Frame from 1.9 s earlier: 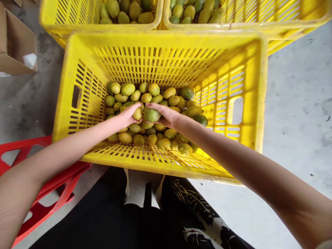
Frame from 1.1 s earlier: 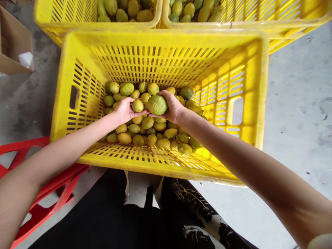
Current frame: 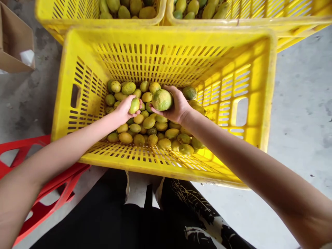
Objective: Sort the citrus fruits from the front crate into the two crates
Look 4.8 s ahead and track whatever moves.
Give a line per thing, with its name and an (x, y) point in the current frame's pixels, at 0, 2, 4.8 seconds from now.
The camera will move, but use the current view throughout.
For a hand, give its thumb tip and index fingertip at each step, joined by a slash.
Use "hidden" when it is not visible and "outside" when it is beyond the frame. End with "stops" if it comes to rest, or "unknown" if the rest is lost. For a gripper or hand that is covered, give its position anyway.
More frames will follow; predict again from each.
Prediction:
small yellow-green lemon: (134, 106) (136, 108) outside
left hand: (139, 92)/(141, 98) (143, 98)/(141, 100) outside
right hand: (162, 86)/(155, 90) (156, 90)/(148, 97) (129, 62)/(122, 41)

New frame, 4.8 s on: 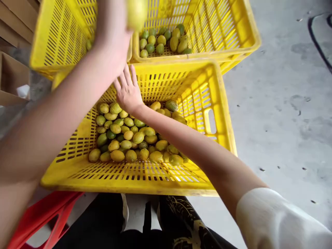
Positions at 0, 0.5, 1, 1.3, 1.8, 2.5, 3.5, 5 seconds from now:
left hand: (113, 35)/(141, 21) (136, 55)/(136, 32) (139, 56)/(134, 35) (139, 57)/(134, 36) (139, 59)/(136, 37) (140, 61)/(139, 47) (120, 116)/(130, 112) (126, 98)/(123, 100)
right hand: (111, 91)/(104, 76) (60, 190)/(59, 195) (61, 202)/(24, 214) outside outside (131, 132)/(131, 132) (134, 115)/(131, 107) (142, 101)/(143, 100)

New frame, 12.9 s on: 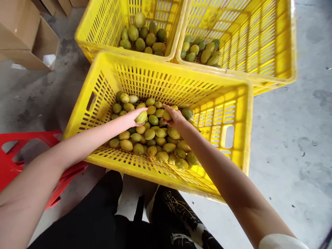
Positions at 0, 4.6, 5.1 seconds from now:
right hand: (161, 105)/(164, 108) (165, 106)/(168, 109) (173, 105)/(169, 108)

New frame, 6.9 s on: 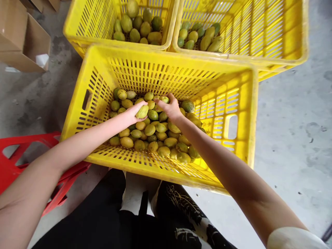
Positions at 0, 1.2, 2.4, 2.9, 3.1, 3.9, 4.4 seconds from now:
pale yellow oval lemon: (142, 111) (143, 113) (142, 110) (142, 110) (143, 110) (143, 112) (144, 118)
left hand: (148, 103)/(145, 103) (150, 103)/(150, 103) (145, 97)/(148, 102) (139, 101)/(147, 103) (150, 99)/(150, 102) (143, 102)/(148, 105) (151, 113)/(149, 111)
right hand: (150, 99)/(161, 99) (161, 99)/(159, 102) (160, 98)/(156, 101) (162, 100)/(155, 101) (161, 102)/(156, 101) (155, 106)/(159, 103) (165, 103)/(161, 107)

